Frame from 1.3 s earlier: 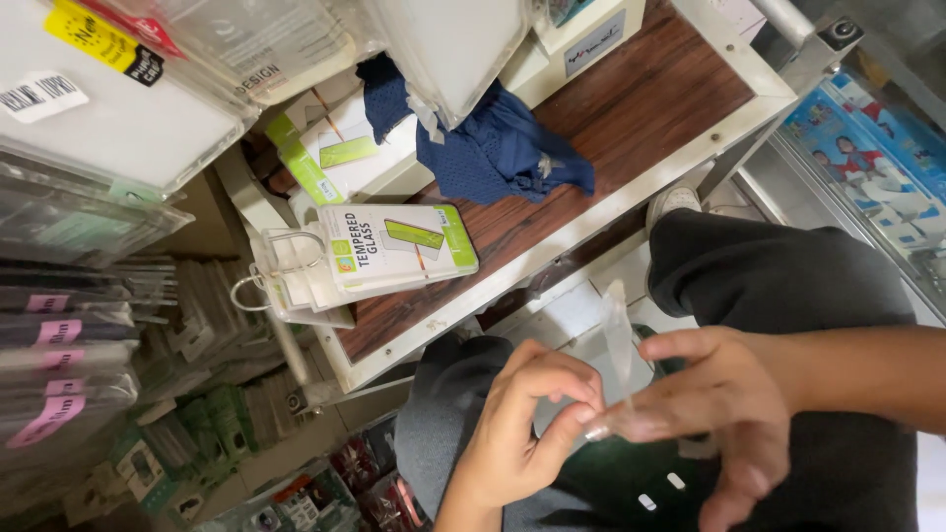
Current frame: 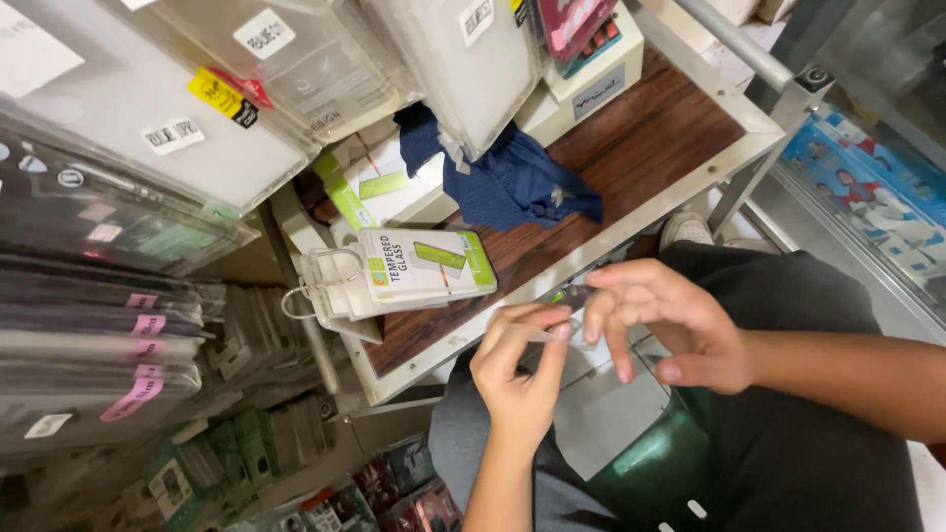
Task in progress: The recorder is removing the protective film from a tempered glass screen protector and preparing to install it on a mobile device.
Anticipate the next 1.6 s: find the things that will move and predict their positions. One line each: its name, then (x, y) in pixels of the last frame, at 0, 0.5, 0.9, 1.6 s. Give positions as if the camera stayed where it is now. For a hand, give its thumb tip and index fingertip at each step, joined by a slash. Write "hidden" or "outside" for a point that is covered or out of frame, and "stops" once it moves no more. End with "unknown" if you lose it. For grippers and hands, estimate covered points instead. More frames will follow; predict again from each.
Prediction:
clear tempered glass screen protector: (563, 312) (548, 309) (549, 313) (535, 299)
left hand: (571, 331)/(567, 315) (527, 333)/(539, 316) (535, 345)/(513, 303) (534, 317)/(547, 281)
right hand: (653, 371)/(592, 277) (627, 332)/(579, 255) (660, 255)/(607, 213) (622, 294)/(554, 251)

